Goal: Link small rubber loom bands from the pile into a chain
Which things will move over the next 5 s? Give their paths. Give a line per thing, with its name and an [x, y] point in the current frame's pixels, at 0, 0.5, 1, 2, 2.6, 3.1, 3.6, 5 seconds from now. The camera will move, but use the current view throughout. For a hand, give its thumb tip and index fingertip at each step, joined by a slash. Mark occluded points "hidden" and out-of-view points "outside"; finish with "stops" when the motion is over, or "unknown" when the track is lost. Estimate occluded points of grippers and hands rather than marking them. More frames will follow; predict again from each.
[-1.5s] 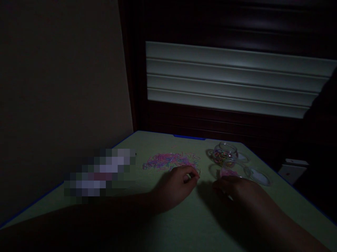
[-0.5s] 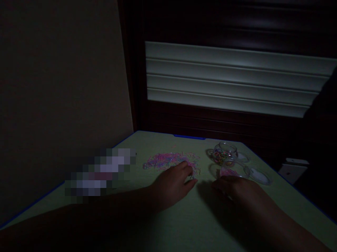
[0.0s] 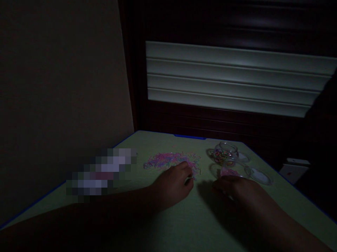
left hand: [192, 179]/[192, 181] [187, 174]/[192, 176] [185, 174]/[191, 175] [180, 177]/[190, 174] [187, 172]/[190, 172] [188, 172]/[190, 173] [189, 174]/[191, 174] [196, 181]/[198, 181]
right hand: [223, 192]/[219, 198] [223, 193]/[219, 200] [223, 193]/[219, 199] [221, 192]/[218, 199] [220, 191]/[218, 200] [220, 193]/[219, 201] [219, 192]/[218, 199] [221, 190]/[206, 178]

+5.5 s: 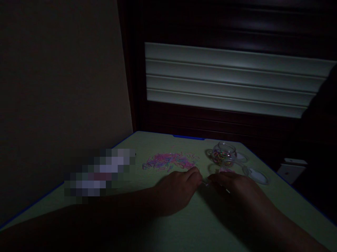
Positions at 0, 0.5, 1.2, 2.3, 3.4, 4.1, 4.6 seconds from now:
right hand: [221, 188]/[211, 188] [223, 183]/[217, 189] [249, 174]/[241, 173] [248, 174]/[240, 171] [218, 191]/[215, 198] [220, 190]/[211, 190] [221, 189]/[214, 195]

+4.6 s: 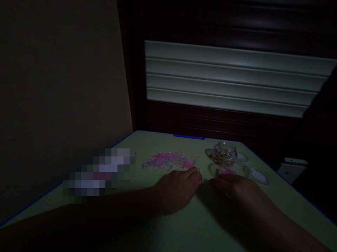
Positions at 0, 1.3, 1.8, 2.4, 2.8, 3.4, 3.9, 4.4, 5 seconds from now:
left hand: [199, 183]/[200, 185] [200, 184]/[200, 185] [199, 185]/[199, 186] [199, 184]/[199, 186] [199, 183]/[198, 186] [199, 184]/[199, 186] [199, 184]/[199, 186] [199, 185]/[199, 187] [193, 180]/[193, 183]
right hand: [221, 189]/[214, 195] [223, 190]/[217, 195] [223, 179]/[216, 178] [244, 173]/[238, 173] [252, 175]/[244, 175] [252, 176]/[243, 175] [246, 174]/[237, 169] [225, 190]/[219, 196] [225, 193]/[218, 196]

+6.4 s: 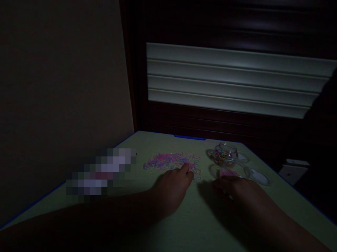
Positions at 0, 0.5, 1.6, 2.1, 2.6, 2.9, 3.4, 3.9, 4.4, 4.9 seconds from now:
small rubber loom band: hidden hidden hidden [199, 172] [206, 182] [206, 183] [207, 184] hidden hidden hidden
left hand: [180, 181]/[189, 181] [180, 181]/[189, 180] [180, 182]/[190, 180] [193, 181]/[196, 181] [195, 187]/[199, 186] stops
right hand: [225, 193]/[219, 198] [223, 193]/[218, 198] [223, 192]/[219, 199] [224, 192]/[218, 198] [217, 192]/[214, 197] [220, 192]/[217, 200] [220, 192]/[217, 200] [222, 191]/[216, 196] [232, 176]/[229, 176] [248, 177]/[242, 178]

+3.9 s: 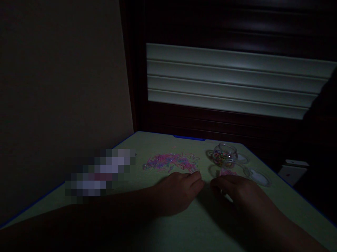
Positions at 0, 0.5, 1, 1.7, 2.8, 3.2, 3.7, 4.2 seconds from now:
left hand: [195, 190]/[198, 190] [195, 189]/[198, 189] [195, 190]/[198, 189] [195, 189]/[198, 189] [191, 181]/[192, 181] [196, 184]/[191, 182] [196, 182]/[189, 181] [194, 179]/[190, 180]
right hand: [222, 191]/[216, 197] [232, 177]/[229, 177] [248, 178]/[241, 179] [244, 178]/[236, 175] [220, 193]/[217, 201] stops

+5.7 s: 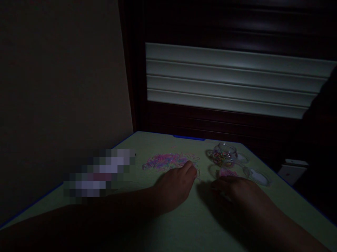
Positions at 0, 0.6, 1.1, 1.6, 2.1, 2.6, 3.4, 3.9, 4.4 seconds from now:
small rubber loom band: [198, 173] [205, 181] [206, 183] [207, 182] hidden hidden hidden hidden hidden
left hand: [193, 177]/[195, 178] [197, 183]/[198, 183] [197, 185]/[199, 186] stops
right hand: [219, 192]/[217, 200] [214, 195]/[211, 194] [219, 191]/[216, 199] [223, 191]/[214, 195] [226, 188]/[216, 192] [242, 175]/[236, 175] [253, 176]/[244, 176] [252, 177]/[242, 174] [248, 177]/[239, 175]

